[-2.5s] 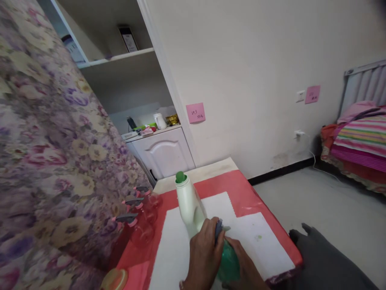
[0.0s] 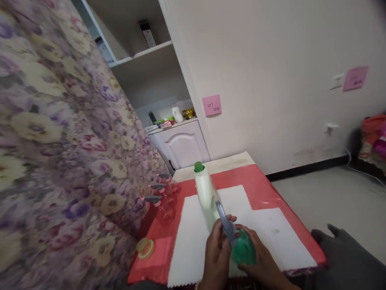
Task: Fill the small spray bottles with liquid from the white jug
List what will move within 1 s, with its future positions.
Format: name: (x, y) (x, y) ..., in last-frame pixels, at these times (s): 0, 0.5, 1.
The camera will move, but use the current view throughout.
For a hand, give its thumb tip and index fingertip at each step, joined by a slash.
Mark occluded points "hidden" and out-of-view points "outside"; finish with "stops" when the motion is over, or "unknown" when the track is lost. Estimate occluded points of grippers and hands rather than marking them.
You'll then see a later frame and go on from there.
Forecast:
grey trigger spray head with tube: (226, 224) (213, 260) (197, 232)
left hand: (228, 235)/(228, 220) (218, 272)/(219, 236) (190, 244)/(196, 234)

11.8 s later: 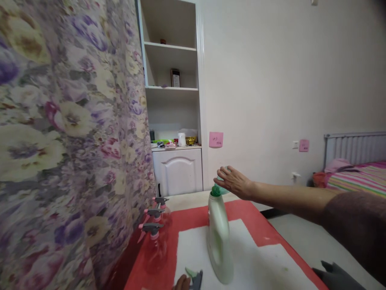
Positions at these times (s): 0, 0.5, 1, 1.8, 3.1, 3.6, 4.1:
green translucent spray bottle: (221, 188) (237, 187) (259, 277) (259, 278) (259, 276) (260, 277) (261, 279)
grey trigger spray head with tube: (196, 280) (196, 280) (196, 280) (214, 229) (249, 243) stops
right hand: (233, 188)/(216, 181) (248, 198)/(237, 177) outside/(260, 258) outside/(258, 257) stops

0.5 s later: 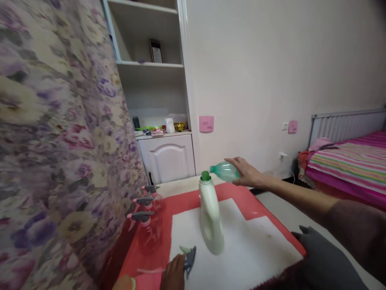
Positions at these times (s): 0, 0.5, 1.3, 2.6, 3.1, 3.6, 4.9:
green translucent spray bottle: (226, 172) (246, 248) (246, 249) (246, 248) (246, 248) (247, 250) (254, 245)
grey trigger spray head with tube: (189, 260) (189, 260) (199, 217) (237, 222) (239, 220) (240, 222) (239, 219)
left hand: (174, 274)/(184, 257) (175, 275)/(182, 258) (213, 223)/(203, 218) (244, 227)/(238, 220) (247, 226)/(242, 220) (248, 229)/(242, 227) (246, 217)/(244, 224)
right hand: (237, 181)/(225, 162) (249, 265)/(247, 232) (251, 270)/(245, 232) (250, 269)/(243, 230) (250, 270)/(244, 230) (250, 271)/(244, 232) (244, 230)/(245, 229)

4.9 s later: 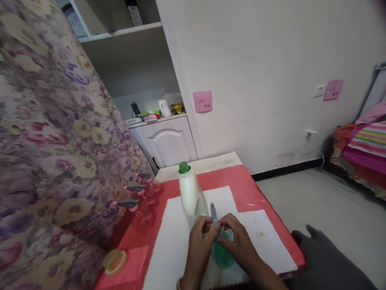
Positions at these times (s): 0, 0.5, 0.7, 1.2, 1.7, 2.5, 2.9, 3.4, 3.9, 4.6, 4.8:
left hand: (218, 222)/(217, 227) (219, 220)/(222, 224) (219, 222)/(218, 226) (220, 225)/(217, 229) (220, 228)/(215, 231) (220, 225)/(217, 229) (220, 227)/(217, 230) (220, 227)/(218, 229) (220, 228)/(217, 230) stops

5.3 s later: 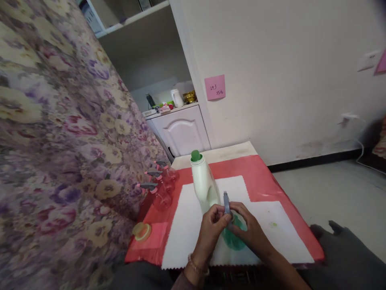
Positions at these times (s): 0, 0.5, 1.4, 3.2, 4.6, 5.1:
green translucent spray bottle: (235, 234) (235, 233) (235, 232) hidden (194, 242) (160, 221)
grey trigger spray head with tube: (227, 206) (227, 205) (227, 205) hidden (180, 222) (149, 207)
left hand: (231, 215)/(229, 215) (232, 213)/(229, 215) (230, 207)/(228, 214) (226, 230)/(226, 225) (198, 254)/(185, 227) (165, 226)/(155, 215)

